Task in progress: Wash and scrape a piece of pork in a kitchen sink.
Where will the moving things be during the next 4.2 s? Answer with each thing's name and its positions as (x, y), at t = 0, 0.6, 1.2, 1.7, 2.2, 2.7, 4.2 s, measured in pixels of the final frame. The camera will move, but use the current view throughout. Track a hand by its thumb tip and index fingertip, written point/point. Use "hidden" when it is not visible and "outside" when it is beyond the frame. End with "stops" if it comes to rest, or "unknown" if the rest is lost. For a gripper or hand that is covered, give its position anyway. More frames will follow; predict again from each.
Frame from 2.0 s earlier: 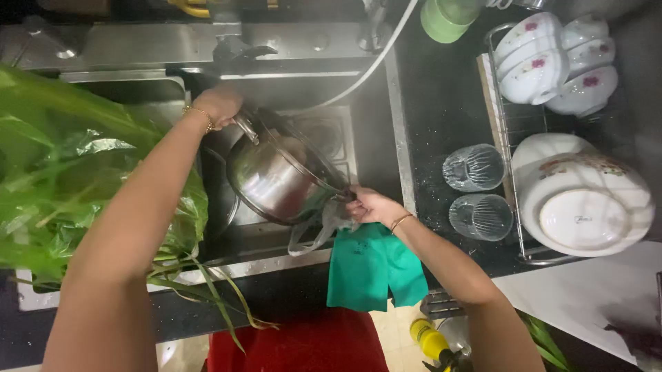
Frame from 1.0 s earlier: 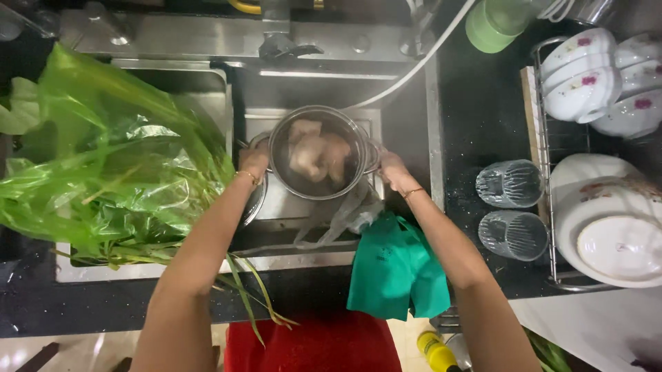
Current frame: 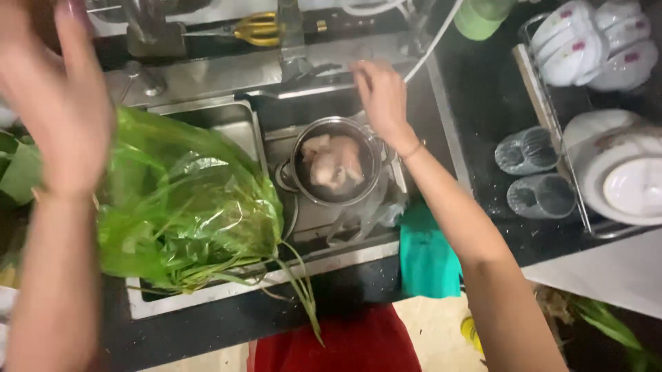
pale pink pork: (333, 161) (333, 161) (343, 152) (334, 148) (333, 148) (330, 146) (324, 144)
chrome faucet spout: hidden (259, 52) (356, 36) stops
left hand: (66, 41)/(73, 41) (230, 12)/(229, 24) (335, 125)/(334, 120) (333, 140)/(342, 142) (328, 141)/(339, 142) (317, 131)/(332, 129) (336, 134)/(346, 146)
right hand: (357, 75)/(353, 67) (339, 74)/(337, 71) (339, 151)/(333, 147) (343, 141)/(340, 143) (336, 134)/(333, 132) (324, 131)/(322, 132) (319, 131)/(319, 128)

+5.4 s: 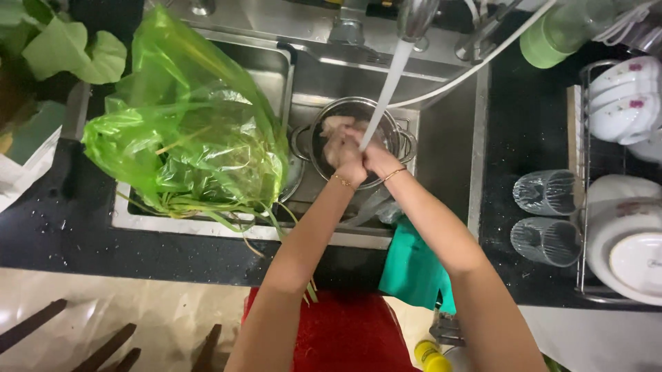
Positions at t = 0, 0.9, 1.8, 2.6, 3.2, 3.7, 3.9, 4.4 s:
pale pink pork: (343, 138) (348, 139) (332, 124) (292, 109) (317, 104) (321, 113) (325, 103) (321, 91)
left hand: (352, 132)/(351, 129) (352, 146)/(360, 151) (344, 131)/(340, 124) (278, 107)/(293, 106) (291, 114)/(304, 112) (304, 116)/(313, 120) (315, 108)/(321, 114) (315, 98)/(322, 110)
right hand: (344, 128)/(345, 128) (353, 139)/(350, 132) (334, 118)/(331, 115) (280, 105)/(280, 110) (324, 101)/(330, 100) (352, 124)/(340, 118) (355, 122)/(345, 116) (321, 98)/(317, 94)

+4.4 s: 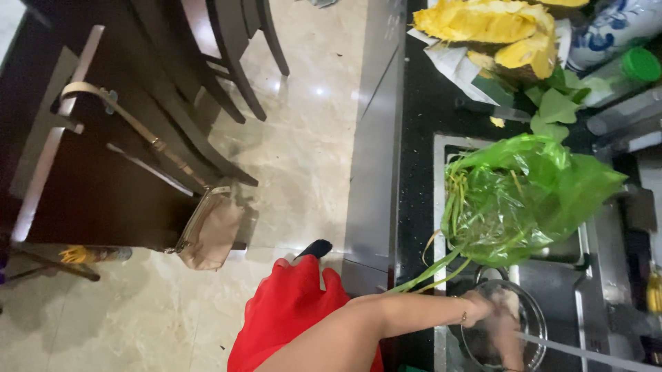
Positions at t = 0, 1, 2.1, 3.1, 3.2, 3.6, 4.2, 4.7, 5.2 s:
pale pink pork: (503, 308) (500, 322) (475, 340) (450, 331) (450, 326) (435, 322) (450, 339) (433, 329) (442, 336)
left hand: (502, 303)/(485, 307) (498, 319)/(482, 311) (460, 350)/(466, 353) (454, 339)/(454, 300) (451, 336)/(452, 296) (446, 337)/(440, 310) (449, 325)/(434, 303) (417, 321)/(408, 327) (438, 319)/(419, 336)
right hand: (492, 306)/(492, 300) (488, 321)/(490, 318) (470, 357)/(486, 360) (438, 334)/(439, 338) (443, 330)/(462, 337) (428, 334)/(430, 340) (459, 357)/(456, 353) (463, 339)/(459, 334) (462, 362)/(461, 358)

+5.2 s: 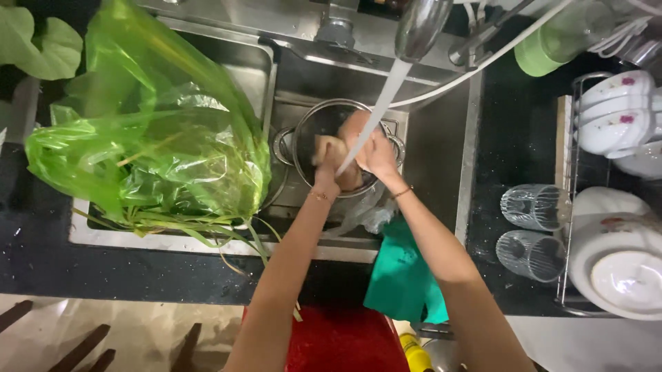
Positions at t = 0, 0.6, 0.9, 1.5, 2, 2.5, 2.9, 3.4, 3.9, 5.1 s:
pale pink pork: (345, 145) (334, 140) (331, 134) (327, 145) (322, 146) (301, 148) (293, 156) (277, 166) (267, 164) (258, 160)
faucet lever handle: (355, 52) (355, 52) (355, 52) (355, 52) (349, 34) (356, 37) stops
left hand: (330, 144)/(348, 159) (334, 133)/(338, 132) (334, 133)/(336, 129) (321, 134)/(339, 133) (318, 133)/(333, 132) (295, 138)/(308, 132) (282, 149)/(291, 138) (259, 158)/(271, 144) (246, 158)/(260, 142) (240, 153)/(252, 138)
right hand: (367, 136)/(364, 132) (358, 138)/(355, 126) (341, 138)/(344, 124) (359, 110)/(352, 100) (354, 56)/(348, 64) (346, 197)/(345, 186) (378, 177)/(391, 154) (392, 157)/(388, 142) (368, 184)/(378, 162) (358, 157)/(358, 154)

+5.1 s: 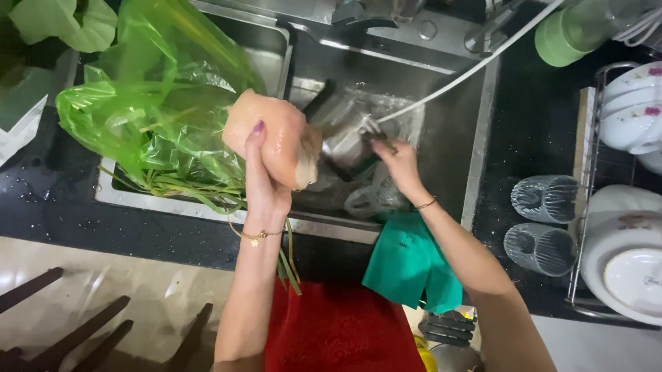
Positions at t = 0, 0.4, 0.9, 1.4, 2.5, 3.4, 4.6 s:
steel pot with two handles: (346, 132) (359, 120) (368, 120) (356, 131) (343, 106) stops
pale pink pork: (273, 137) (272, 139) (272, 139) (270, 142) (282, 156) (271, 158) (329, 140)
left hand: (256, 127)/(269, 117) (255, 128)/(272, 119) (253, 129)/(270, 118) (251, 131)/(270, 121) (269, 146)/(284, 137) (253, 148)/(274, 141) (324, 129)/(337, 126)
right hand: (373, 147)/(373, 145) (413, 123)/(414, 137) (410, 125)/(408, 131) (370, 165)/(372, 162) (412, 42)/(416, 23) (360, 126)/(359, 134) (380, 96)/(369, 94)

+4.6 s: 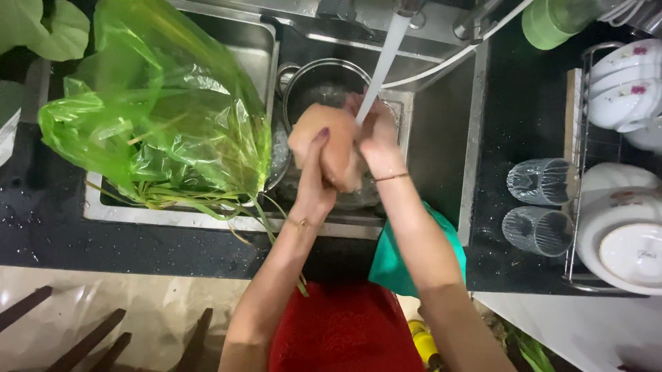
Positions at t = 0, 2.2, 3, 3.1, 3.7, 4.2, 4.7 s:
pale pink pork: (326, 145) (334, 112) (334, 111) (334, 111) (338, 108) (335, 109) (328, 107)
left hand: (321, 134)/(333, 129) (312, 145)/(304, 134) (366, 98)/(365, 96) (358, 95)/(359, 95) (333, 114)/(345, 113) (321, 108)/(337, 105) (330, 115)/(349, 117)
right hand: (373, 93)/(362, 92) (324, 106)/(313, 104) (380, 103)/(367, 96) (381, 100)/(365, 92) (349, 107)/(345, 104) (334, 102)/(326, 102) (345, 115)/(340, 121)

